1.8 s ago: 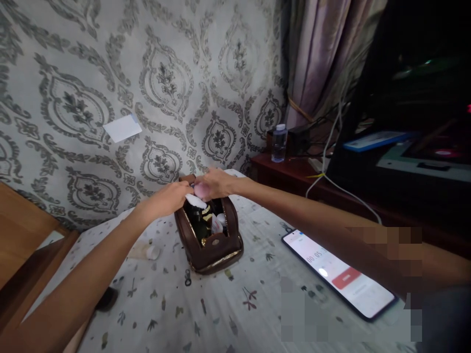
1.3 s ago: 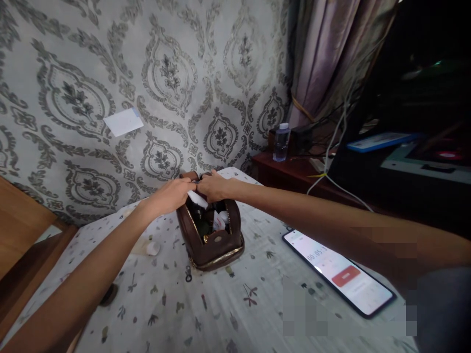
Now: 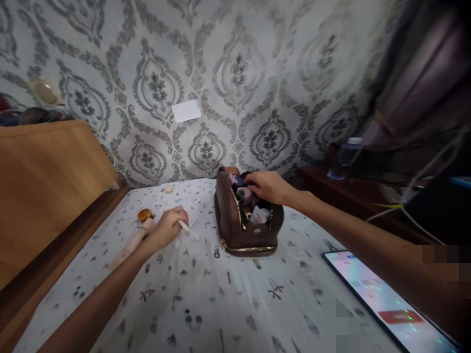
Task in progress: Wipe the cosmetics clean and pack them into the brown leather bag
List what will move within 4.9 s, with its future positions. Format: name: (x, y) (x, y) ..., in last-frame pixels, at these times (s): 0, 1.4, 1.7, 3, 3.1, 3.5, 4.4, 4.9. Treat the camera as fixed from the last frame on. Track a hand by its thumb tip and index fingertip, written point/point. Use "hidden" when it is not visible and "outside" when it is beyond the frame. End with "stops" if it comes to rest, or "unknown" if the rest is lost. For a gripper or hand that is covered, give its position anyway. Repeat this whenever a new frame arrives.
white wipe: (185, 228) (173, 240) (181, 257) hidden hidden (199, 259) (203, 268) (225, 247)
cream-gold tube with white cap: hidden (178, 226) (194, 254) (204, 258) (204, 259) (219, 253) (242, 245) hidden
left hand: (178, 225)/(189, 229) (172, 237)/(177, 221) (188, 236)/(193, 237) unknown

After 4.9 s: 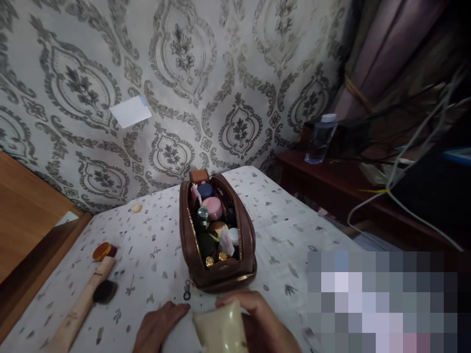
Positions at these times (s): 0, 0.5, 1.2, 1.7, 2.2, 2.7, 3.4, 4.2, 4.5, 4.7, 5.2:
white wipe: (173, 308) (192, 279) outside (218, 306) (223, 306) (219, 302) (209, 282) (206, 285) stops
cream-gold tube with white cap: hidden hidden (232, 319) (231, 279) (230, 247) (229, 220) (191, 194) (189, 204) (189, 203) (188, 208) (190, 217)

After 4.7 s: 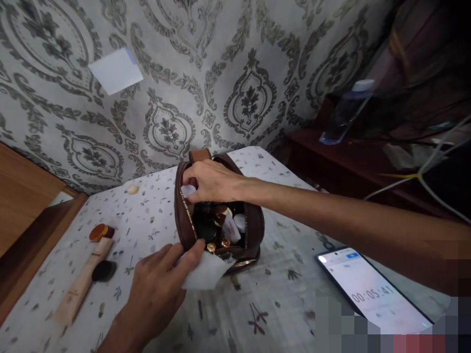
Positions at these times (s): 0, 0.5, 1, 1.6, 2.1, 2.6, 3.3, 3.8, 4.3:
white wipe: (207, 272) (207, 272) (206, 273) (205, 273) (209, 274) (149, 295) (82, 267) (107, 200) hidden
cream-gold tube with white cap: (188, 191) (191, 201) (189, 205) (191, 207) (191, 207) hidden hidden hidden hidden
left hand: (166, 280)/(202, 242) (165, 278)/(202, 242) (166, 273)/(201, 243) (165, 277)/(202, 243) (165, 280)/(204, 243) (120, 314)/(143, 270) (76, 276)/(76, 259) (103, 205)/(104, 195) unknown
right hand: (191, 196)/(186, 191) (193, 210)/(189, 203) (193, 206)/(189, 202) (202, 211)/(188, 207) (205, 198)/(193, 188) (188, 222)/(189, 223) outside outside (143, 347)/(132, 348)

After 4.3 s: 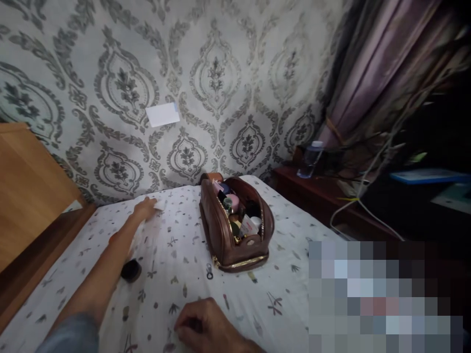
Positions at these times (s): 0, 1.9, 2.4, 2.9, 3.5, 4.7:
white wipe: hidden (188, 293) (216, 335) (221, 327) (196, 312) (183, 307)
red jar with gold lid: hidden (171, 296) hidden hidden (188, 311) (199, 291)
right hand: (181, 337)/(171, 339) (178, 347)/(182, 293) (178, 350)/(179, 324) unknown

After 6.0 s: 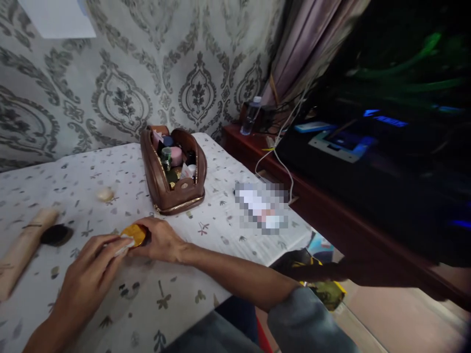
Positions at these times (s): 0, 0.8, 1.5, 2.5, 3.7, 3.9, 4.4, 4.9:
white wipe: (123, 245) (99, 251) (118, 245) (106, 252) (100, 262) (101, 264) (109, 255) (117, 256)
red jar with gold lid: (136, 236) (123, 248) (129, 246) (125, 244) (125, 246) (129, 245) (132, 242) (130, 238)
left hand: (123, 253)/(132, 242) (110, 246)/(116, 235) (117, 249)/(126, 239) (98, 267)/(117, 252) (101, 259)/(111, 244) (102, 263)/(113, 248) (106, 256)/(118, 239) (108, 270)/(125, 244)
right hand: (124, 257)/(127, 233) (122, 268)/(123, 241) (128, 263)/(124, 238) (126, 259)/(121, 233) (130, 257)/(120, 239) (127, 258)/(118, 238) (131, 253)/(121, 237) (132, 248)/(118, 233)

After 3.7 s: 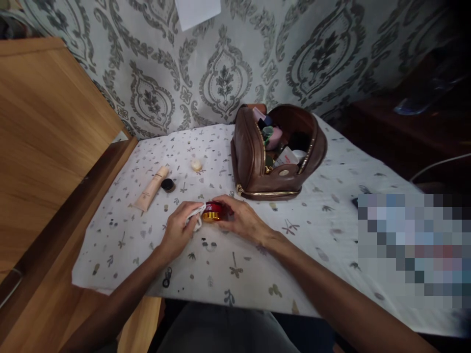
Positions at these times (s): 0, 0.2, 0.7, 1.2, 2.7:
white wipe: (197, 216) (198, 218) (204, 213) (210, 217) (216, 215)
red jar with gold lid: (213, 212) (216, 212) (219, 211) (218, 207) (223, 207)
left hand: (198, 214)/(205, 206) (198, 217)/(206, 210) (202, 213)/(211, 204) (202, 224)/(216, 210) (202, 229)/(221, 217)

